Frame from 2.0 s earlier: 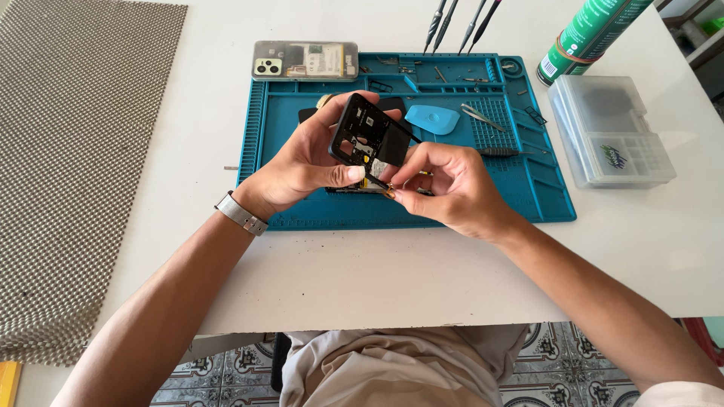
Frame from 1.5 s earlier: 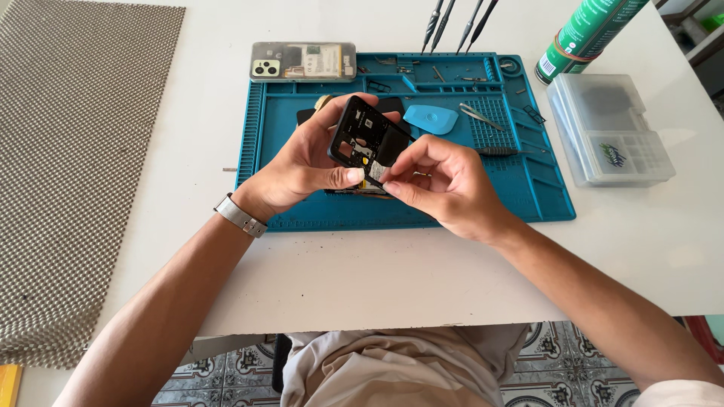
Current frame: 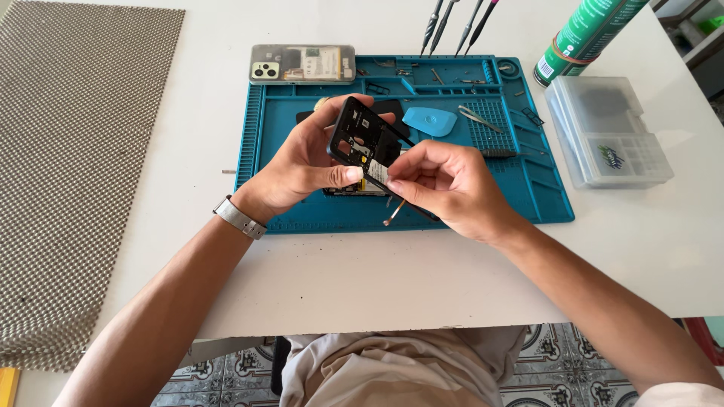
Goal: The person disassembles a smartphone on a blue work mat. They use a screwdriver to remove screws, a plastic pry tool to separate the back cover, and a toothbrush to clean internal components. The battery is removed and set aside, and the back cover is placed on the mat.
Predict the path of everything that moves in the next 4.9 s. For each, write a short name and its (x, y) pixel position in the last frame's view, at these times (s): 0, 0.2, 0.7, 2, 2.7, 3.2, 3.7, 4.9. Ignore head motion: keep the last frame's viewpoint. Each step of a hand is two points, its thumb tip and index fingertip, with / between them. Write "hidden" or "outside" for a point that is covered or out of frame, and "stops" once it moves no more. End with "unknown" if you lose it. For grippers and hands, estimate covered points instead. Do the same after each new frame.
black phone midframe: (388, 155) (385, 152) (384, 153) (392, 153) (390, 152) (389, 152) (392, 153) (399, 136)
left hand: (362, 178)/(370, 99) (359, 170)/(366, 97) (355, 156)/(363, 96) (369, 177)/(373, 98) (367, 176)/(367, 99) (368, 177)/(368, 99) (370, 175)/(369, 94) (372, 183)/(363, 95)
right hand: (396, 187)/(393, 176) (405, 191)/(393, 176) (407, 189)/(395, 180) (401, 183)/(401, 175) (402, 185)/(404, 166) (399, 187)/(403, 166) (398, 190)/(400, 165) (401, 191)/(401, 156)

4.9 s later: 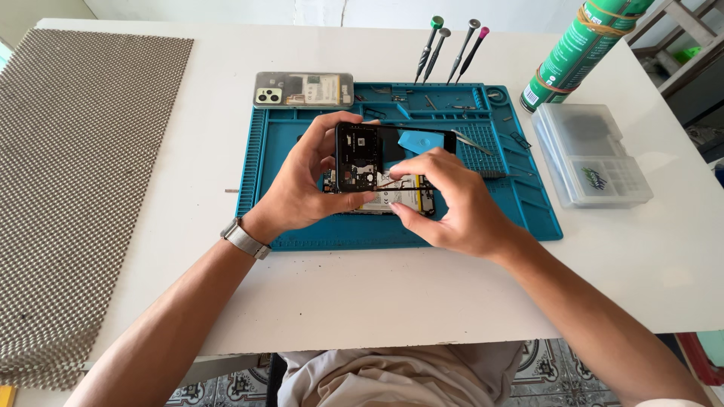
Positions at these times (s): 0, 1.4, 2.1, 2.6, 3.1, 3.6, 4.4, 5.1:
black phone midframe: (395, 158) (400, 157) (434, 164) (433, 166) (416, 157) (412, 152) (403, 149) (407, 148)
left hand: (370, 201)/(361, 121) (368, 208)/(358, 122) (391, 215)/(361, 121) (389, 217)/(360, 119) (380, 201)/(353, 116) (377, 199)/(352, 113) stops
right hand: (397, 209)/(396, 176) (432, 197)/(450, 116) (465, 183)/(523, 121) (466, 191)/(533, 159) (486, 161)/(506, 143) (444, 189)/(479, 121) (408, 228)/(402, 176) (413, 231)/(410, 172)

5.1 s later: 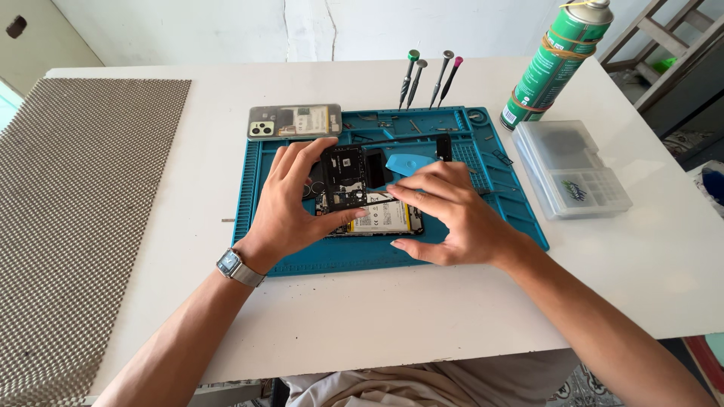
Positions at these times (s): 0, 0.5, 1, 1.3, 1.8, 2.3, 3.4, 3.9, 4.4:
black phone midframe: (386, 170) (388, 178) (392, 187) (397, 195) (392, 195) (395, 194) stops
left hand: (360, 218)/(334, 138) (360, 223)/(341, 143) (368, 233)/(347, 150) (371, 240)/(356, 155) (366, 236)/(351, 153) (369, 238)/(352, 155) stops
right hand: (398, 249)/(391, 192) (395, 238)/(383, 191) (395, 226)/(383, 207) (395, 236)/(382, 224) (397, 230)/(383, 218) (399, 216)/(386, 205) (398, 223)/(390, 197) (399, 229)/(386, 202) (396, 233)/(384, 203)

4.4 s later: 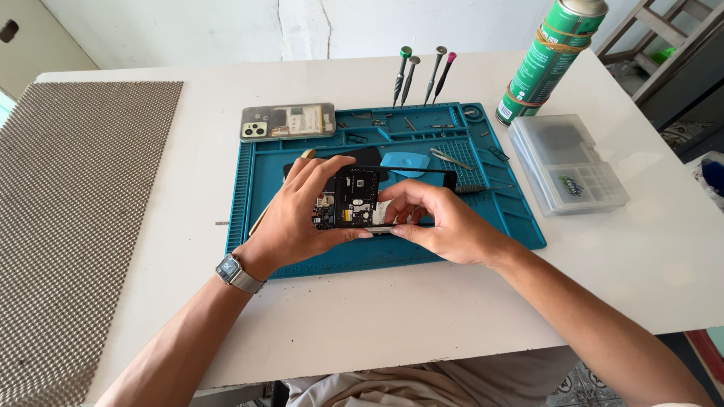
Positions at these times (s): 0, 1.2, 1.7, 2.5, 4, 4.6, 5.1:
black phone midframe: (394, 198) (391, 199) (384, 199) (471, 137) (454, 146) stops
opened smartphone with exposed battery: (372, 217) (372, 217) (372, 217) (372, 217) (370, 232) (379, 232) (379, 232)
dark gray precision screwdriver: (473, 189) (473, 189) (473, 189) (473, 189) (436, 172) (428, 171) (421, 172)
left hand: (365, 242)/(351, 158) (368, 244)/(350, 157) (359, 234)/(340, 169) (346, 219)/(330, 166) (351, 266)/(358, 198) (428, 380)/(457, 344) outside
right hand: (392, 234)/(380, 204) (389, 239)/(375, 204) (385, 232)/(380, 208) (463, 160)/(458, 151) (431, 176)/(433, 164) (425, 179)/(419, 153) (417, 183)/(415, 153)

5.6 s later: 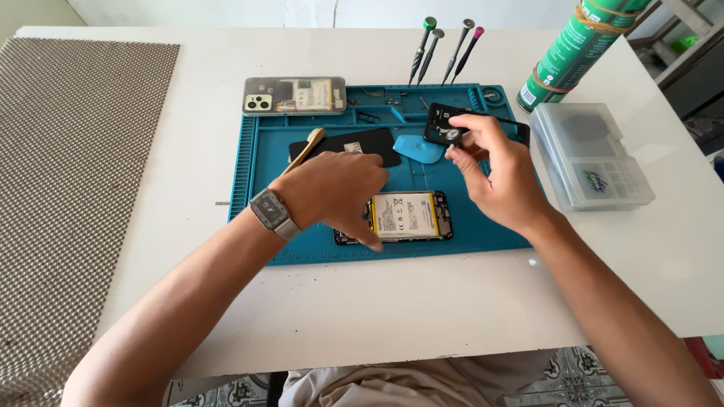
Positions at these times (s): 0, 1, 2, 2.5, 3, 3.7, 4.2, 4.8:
opened smartphone with exposed battery: (393, 217) (411, 213) (409, 217) (407, 222) (407, 222) (407, 222) (402, 217) (408, 169)
dark gray precision screwdriver: (457, 139) (514, 126) (470, 135) (463, 173) (445, 159) stops
wooden toothbrush: (295, 163) (295, 163) (295, 163) (295, 163) (310, 169) (440, 163) (430, 189) (483, 115)
left hand: (374, 254)/(361, 196) (395, 238)/(395, 187) (373, 253)/(384, 192) (378, 246)/(383, 192) (315, 161)/(299, 169) (398, 250)/(384, 172) (372, 251)/(358, 193) (402, 201)/(401, 149)
right hand: (449, 151)/(454, 121) (508, 120)/(536, 111) (459, 144)/(468, 116) (440, 179)/(431, 165) (439, 173)/(437, 159) (439, 178)/(447, 190) (415, 256)/(423, 195) (411, 184)/(456, 167)

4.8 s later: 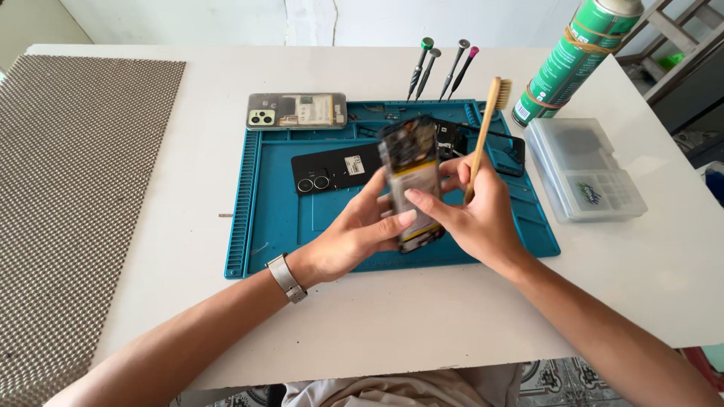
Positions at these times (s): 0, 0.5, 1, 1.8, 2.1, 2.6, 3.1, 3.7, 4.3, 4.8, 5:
opened smartphone with exposed battery: (412, 184) (389, 211) (389, 212) (384, 207) (380, 203) (382, 210) (380, 211) (382, 210) stops
wooden toothbrush: (483, 138) (505, 145) (465, 186) (458, 170) (444, 153) (429, 164) (428, 161) (484, 125) (470, 174) (461, 198) (466, 200)
light blue plastic pry tool: (423, 163) (423, 163) (423, 163) (423, 163) (423, 163) (413, 152) (426, 143) (455, 151) (445, 184) (453, 189) (454, 186)
left hand: (405, 215)/(404, 164) (395, 206)/(403, 183) (392, 222)/(419, 204) (378, 198)/(417, 192) (376, 195)/(414, 189) (384, 209)/(412, 197) (383, 209)/(415, 192) (383, 207)/(414, 193) (391, 209)/(413, 206) (395, 206)/(416, 212) (396, 207)/(417, 216)
right hand: (415, 199)/(458, 183) (455, 163)/(472, 178) (437, 190)/(439, 190) (440, 174)/(445, 183) (439, 156)/(435, 146) (423, 171)/(417, 146) (431, 147)/(423, 128) (458, 146)/(444, 146) (438, 192)/(437, 179) (436, 198)/(427, 172) (436, 191)/(429, 168)

